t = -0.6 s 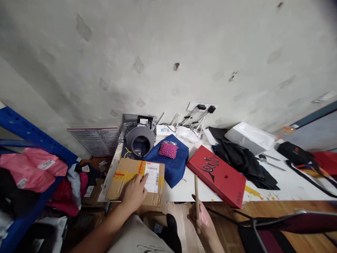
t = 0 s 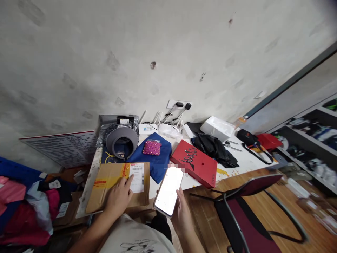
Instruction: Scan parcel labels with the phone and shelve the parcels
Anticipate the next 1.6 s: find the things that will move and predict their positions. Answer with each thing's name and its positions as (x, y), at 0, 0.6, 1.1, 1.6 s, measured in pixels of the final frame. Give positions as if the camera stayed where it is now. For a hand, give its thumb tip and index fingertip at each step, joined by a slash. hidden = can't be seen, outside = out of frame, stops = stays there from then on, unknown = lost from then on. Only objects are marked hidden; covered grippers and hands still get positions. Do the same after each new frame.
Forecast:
smartphone: (169, 190) (171, 196) (168, 202) (141, 201)
left hand: (126, 188)/(132, 176) (127, 189)/(134, 176) (115, 180)/(115, 178) (115, 178)/(116, 178)
right hand: (176, 188)/(173, 179) (176, 188)/(173, 185) (176, 190)/(164, 192) (151, 185)/(142, 185)

